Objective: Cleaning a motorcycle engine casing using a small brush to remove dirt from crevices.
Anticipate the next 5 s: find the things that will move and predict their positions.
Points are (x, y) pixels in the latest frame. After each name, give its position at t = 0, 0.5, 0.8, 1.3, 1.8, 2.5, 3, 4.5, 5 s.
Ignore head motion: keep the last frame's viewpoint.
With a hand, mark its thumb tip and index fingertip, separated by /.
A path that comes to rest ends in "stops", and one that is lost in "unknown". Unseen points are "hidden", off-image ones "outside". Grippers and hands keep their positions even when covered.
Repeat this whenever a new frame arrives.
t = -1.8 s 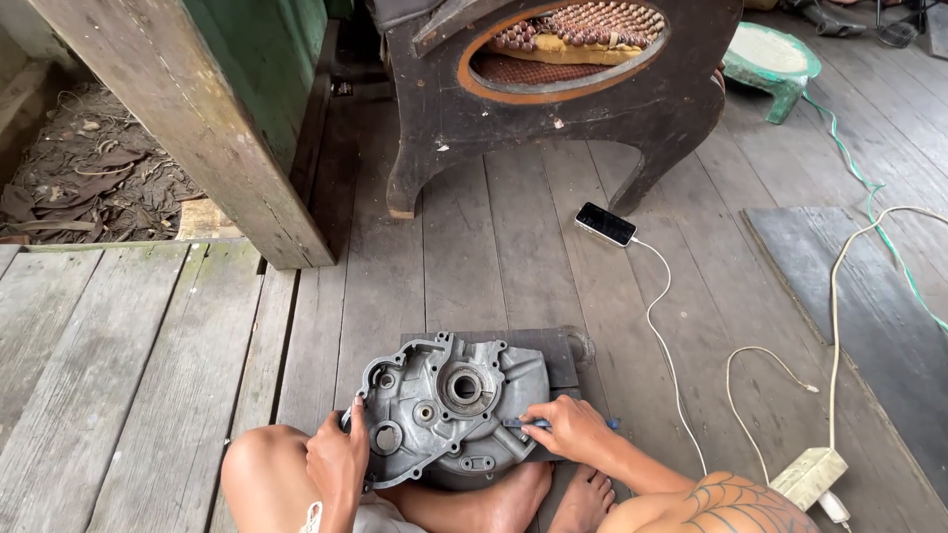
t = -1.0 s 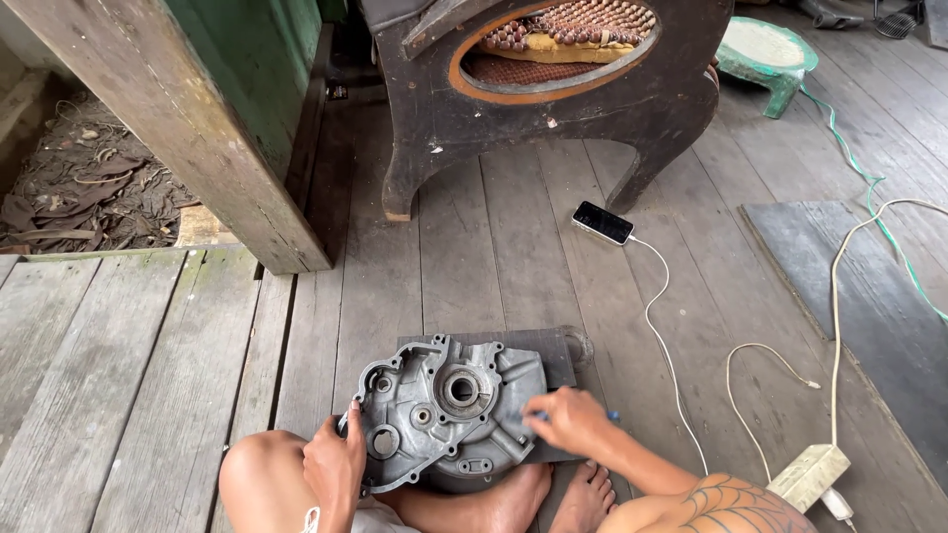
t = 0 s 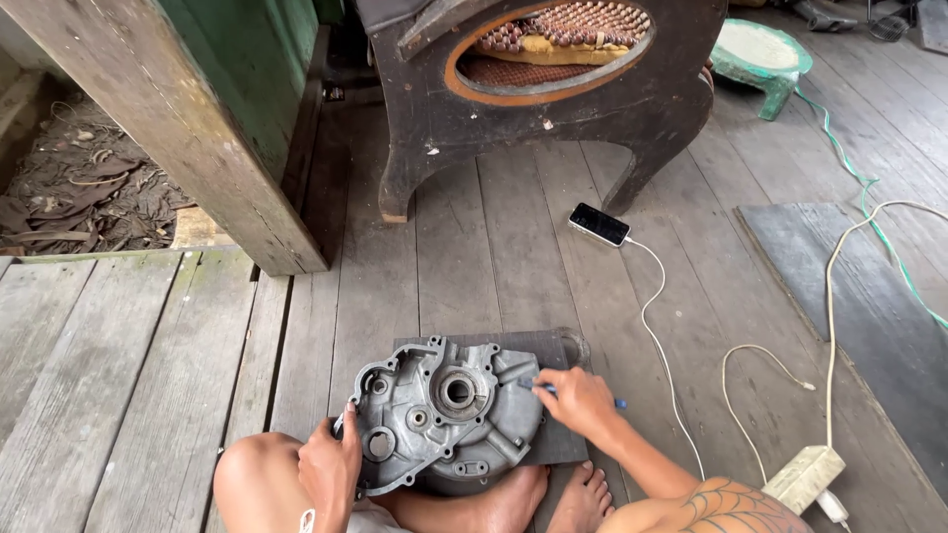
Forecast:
small blue-handled brush: (555, 389) (561, 397) (557, 389) (559, 403) (552, 411) (533, 426) (546, 425) (559, 408) (566, 405)
right hand: (542, 391)/(542, 385) (541, 400)/(543, 393) (546, 393)/(546, 386) (543, 408)/(540, 401) (531, 416)/(532, 410) (519, 431)/(520, 426) (531, 429)/(528, 424) (545, 411)/(544, 403) (551, 405)/(550, 398)

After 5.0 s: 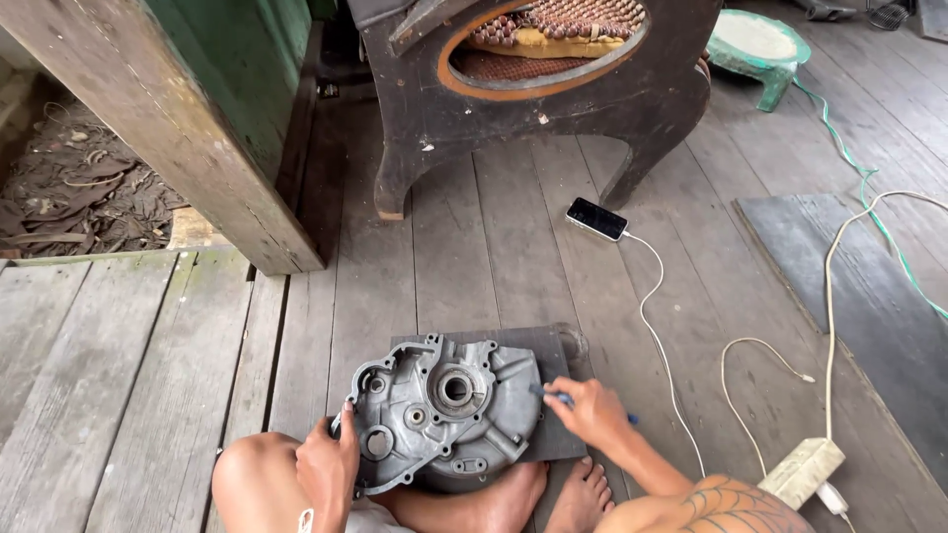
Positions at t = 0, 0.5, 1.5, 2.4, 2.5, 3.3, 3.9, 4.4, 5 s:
small blue-handled brush: (567, 400) (568, 395) (566, 403) (562, 390) (557, 405) (560, 428) (565, 424) (565, 416) (564, 410)
right hand: (553, 401)/(552, 393) (554, 397)/(553, 390) (549, 404)/(548, 396) (544, 387)/(548, 380) (540, 405)/(542, 396) (541, 426)/(544, 417) (551, 423)/(551, 414) (549, 413)/(551, 404) (550, 408)/(552, 400)

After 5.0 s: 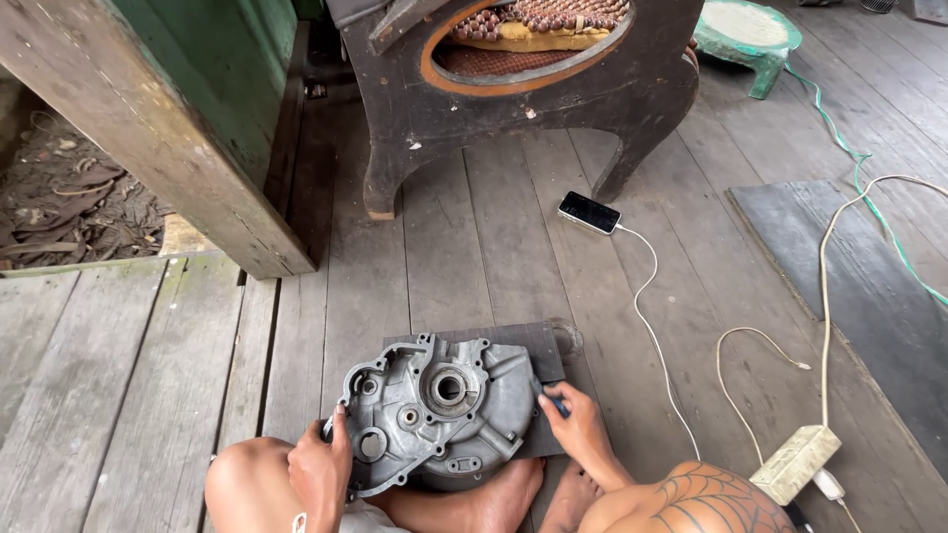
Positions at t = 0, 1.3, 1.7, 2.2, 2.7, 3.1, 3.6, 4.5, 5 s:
small blue-handled brush: (560, 406) (546, 398) (539, 423) (559, 392) (546, 425) (548, 409) (545, 415) (549, 424) (553, 424)
right hand: (545, 404)/(547, 395) (528, 396)/(531, 389) (528, 426)/(523, 416) (549, 394)/(549, 388) (533, 429)/(532, 423) (534, 410)/(536, 402) (533, 416)/(532, 407) (535, 428)/(533, 420) (539, 429)/(536, 421)

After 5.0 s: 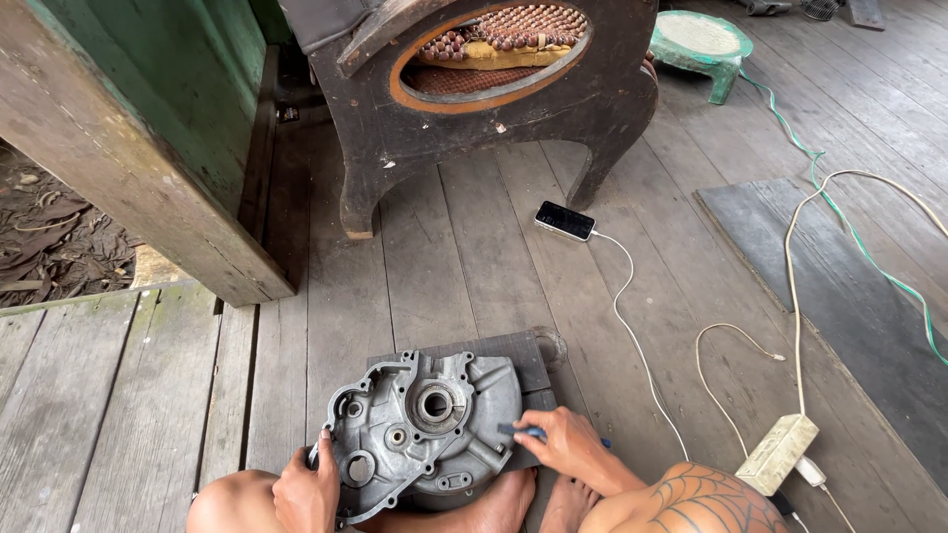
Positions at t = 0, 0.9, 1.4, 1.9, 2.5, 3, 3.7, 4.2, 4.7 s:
right hand: (522, 439)/(520, 431) (520, 439)/(519, 432) (524, 437)/(523, 432) (523, 423)/(523, 416) (517, 443)/(516, 434) (522, 439)/(518, 431) (522, 440)/(520, 431) (527, 429)/(525, 421) (530, 421)/(530, 413)

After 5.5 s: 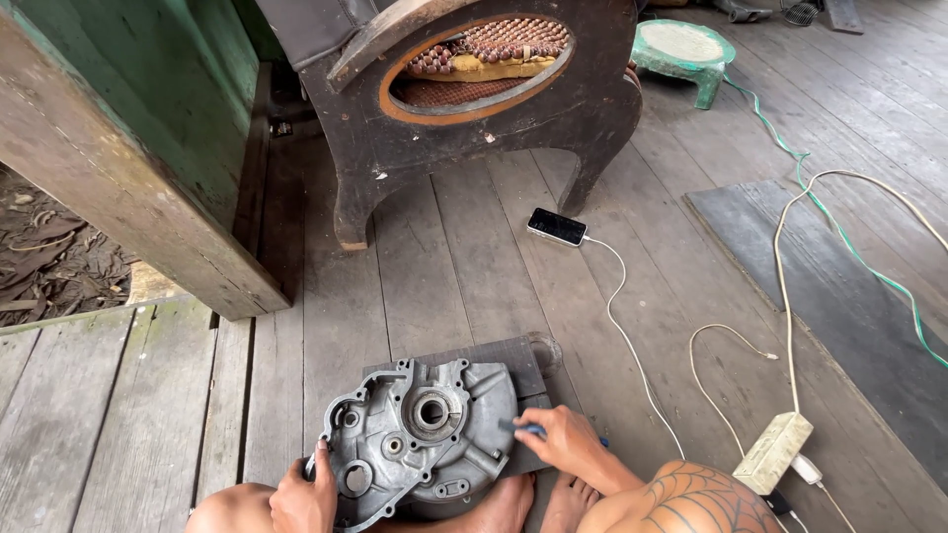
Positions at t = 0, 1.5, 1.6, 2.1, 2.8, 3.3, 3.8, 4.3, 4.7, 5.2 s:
small blue-handled brush: (536, 429) (537, 435) (532, 441) (536, 434) (535, 439) (534, 443) (536, 432) (546, 409) (521, 382) (519, 400)
right hand: (522, 436)/(521, 429) (523, 442)/(520, 434) (520, 449)/(517, 439) (524, 440)/(521, 431) (524, 445)/(521, 437) (519, 450)/(516, 440) (523, 436)/(520, 426) (538, 416)/(536, 409) (517, 390)/(508, 384) (511, 408)/(509, 405)

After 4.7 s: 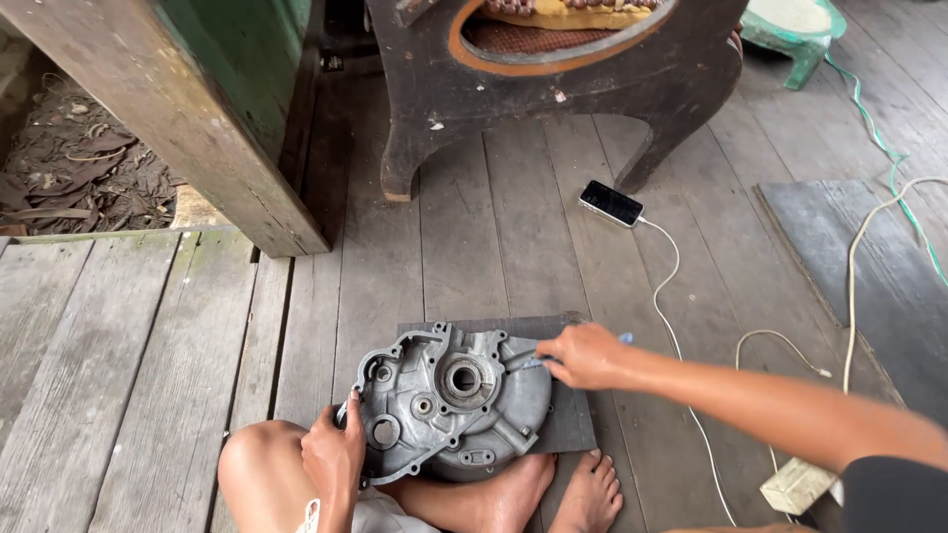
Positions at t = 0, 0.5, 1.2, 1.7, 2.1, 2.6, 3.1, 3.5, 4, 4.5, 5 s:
small blue-handled brush: (560, 357) (553, 374) (565, 373) (564, 360) (560, 370) (566, 363) (558, 378) (559, 369) (553, 382) (549, 389) (557, 366)
right hand: (555, 365)/(545, 357) (544, 381)/(542, 378) (549, 381)/(546, 378) (555, 362)/(550, 360) (547, 375)/(543, 372) (555, 368)/(552, 363) (544, 386)/(540, 384) (550, 375)/(547, 370) (537, 393)/(531, 389) (537, 398)/(531, 391) (548, 370)/(543, 368)

